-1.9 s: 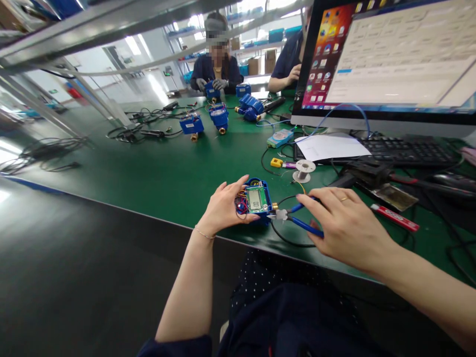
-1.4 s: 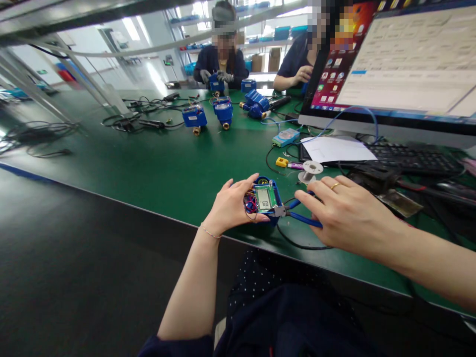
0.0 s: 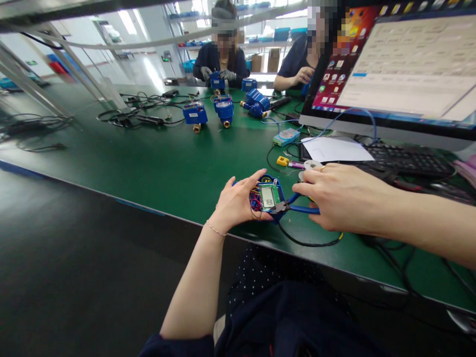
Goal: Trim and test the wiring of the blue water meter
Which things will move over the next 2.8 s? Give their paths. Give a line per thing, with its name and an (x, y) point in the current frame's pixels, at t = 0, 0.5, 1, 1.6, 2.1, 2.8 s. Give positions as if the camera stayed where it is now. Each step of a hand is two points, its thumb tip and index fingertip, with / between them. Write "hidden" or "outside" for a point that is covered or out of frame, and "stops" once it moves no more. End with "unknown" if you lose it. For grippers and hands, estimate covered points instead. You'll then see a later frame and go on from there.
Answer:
blue-handled cutting pliers: (292, 205) (292, 205) (292, 203) (300, 196) (344, 234) (334, 240)
blue water meter: (264, 198) (264, 198) (264, 198) (261, 197) (255, 197) (250, 200)
left hand: (274, 222)/(265, 170) (273, 220)/(264, 171) (274, 221)/(266, 170) (271, 217)/(266, 181) (275, 210)/(274, 202) (190, 211)/(170, 184)
right hand: (306, 210)/(301, 196) (305, 208)/(302, 195) (308, 206)/(308, 198) (318, 199)/(308, 187) (359, 243)/(347, 219) (339, 247)/(333, 228)

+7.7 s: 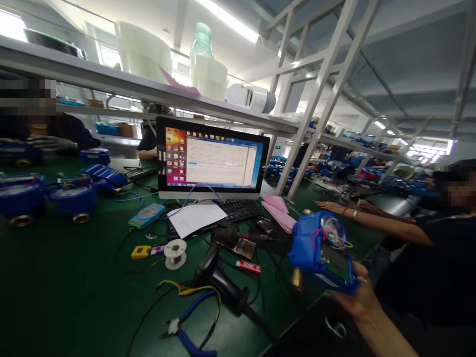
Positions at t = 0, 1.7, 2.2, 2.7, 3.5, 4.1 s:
blue water meter: (324, 252) hidden outside outside outside outside
right hand: (340, 259)/(331, 255) (102, 355)/(123, 311) (197, 342)/(192, 328) outside/(188, 355) (193, 343)/(192, 329) unknown

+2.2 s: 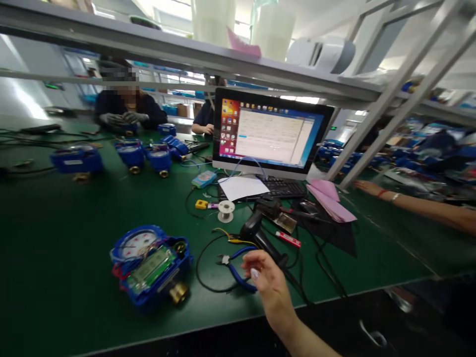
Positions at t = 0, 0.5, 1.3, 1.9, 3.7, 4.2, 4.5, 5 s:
test cable with yellow and green clips: (237, 240) (237, 240) (237, 240) hidden hidden outside outside outside
right hand: (252, 270)/(246, 261) (246, 287)/(242, 278) (242, 274)/(241, 266) unknown

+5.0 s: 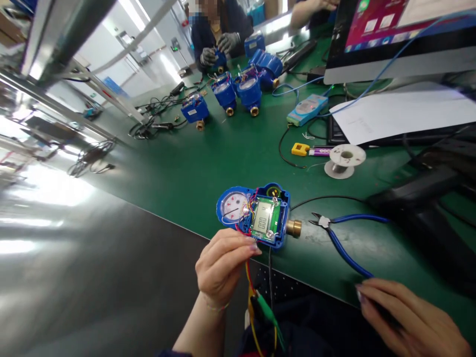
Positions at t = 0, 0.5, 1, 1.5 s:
test cable with yellow and green clips: (258, 304) (260, 288) (259, 286) (258, 283)
left hand: (251, 253)/(256, 251) (257, 243)/(253, 245) (257, 242)/(253, 242) (256, 239)/(251, 240)

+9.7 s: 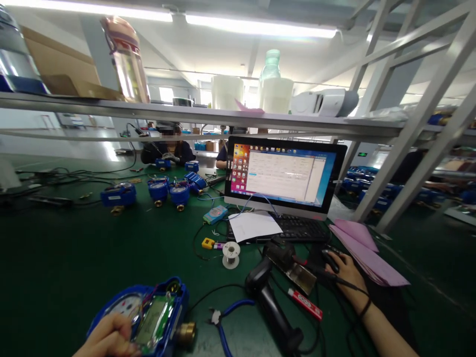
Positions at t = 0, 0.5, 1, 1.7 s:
black barcode scanner: (272, 305) (272, 305) (272, 305) (261, 294)
right hand: (328, 263)/(329, 253) (328, 262)/(327, 253) (295, 304)/(292, 291) (254, 340)/(251, 329)

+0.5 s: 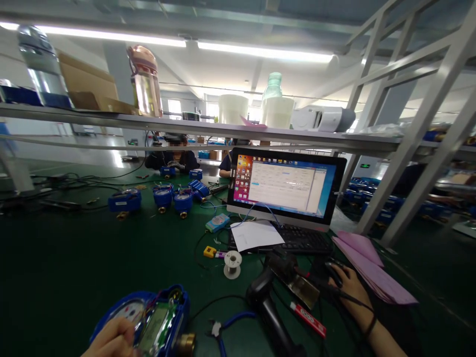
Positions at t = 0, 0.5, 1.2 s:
black barcode scanner: (269, 312) (269, 312) (263, 305)
right hand: (331, 276)/(330, 266) (297, 318)/(294, 304) (255, 354)/(252, 343)

